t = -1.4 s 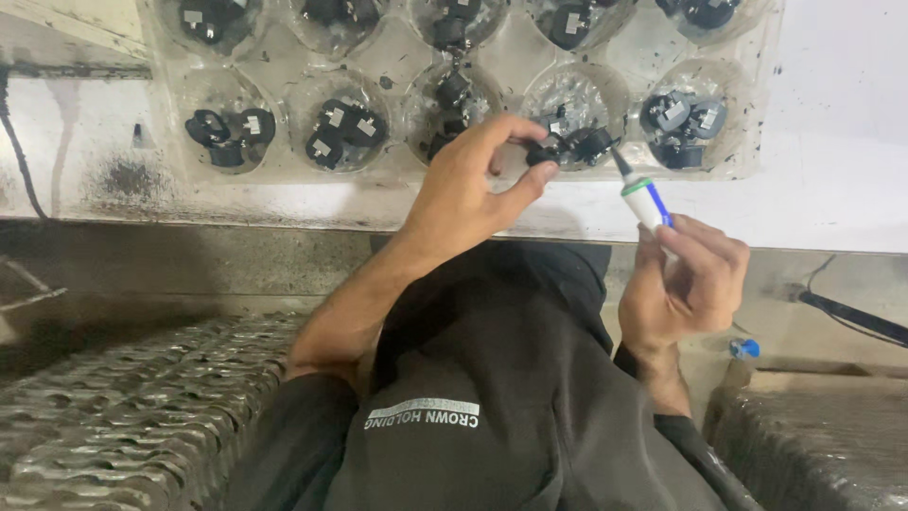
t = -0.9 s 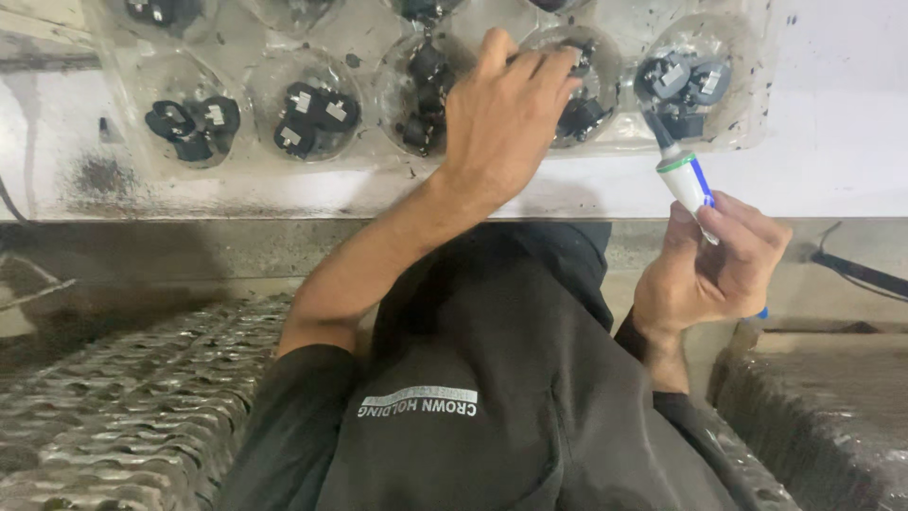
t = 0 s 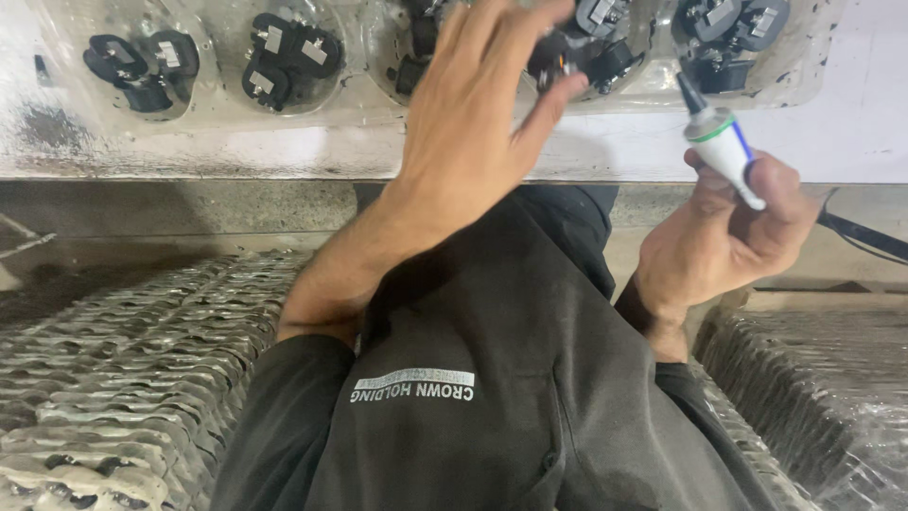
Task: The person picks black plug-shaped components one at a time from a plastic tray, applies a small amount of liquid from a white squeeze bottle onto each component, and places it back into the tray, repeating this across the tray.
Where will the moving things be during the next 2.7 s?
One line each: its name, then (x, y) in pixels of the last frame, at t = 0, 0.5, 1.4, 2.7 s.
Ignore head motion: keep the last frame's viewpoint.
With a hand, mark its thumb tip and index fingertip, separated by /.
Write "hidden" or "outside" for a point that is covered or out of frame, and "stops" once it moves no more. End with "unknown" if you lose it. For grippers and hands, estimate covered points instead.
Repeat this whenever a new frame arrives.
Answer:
white squeeze bottle: (724, 148) (699, 165) (646, 196) (619, 182)
black plug-shaped component: (553, 60) (615, 235) (547, 88) (539, 95)
left hand: (578, 89)/(563, 24) (615, 266)/(624, 215) (529, 141)/(538, 40) (526, 136)/(533, 59)
right hand: (725, 182)/(761, 171) (700, 192)/(741, 197) (647, 206)/(689, 236) (631, 207)/(653, 230)

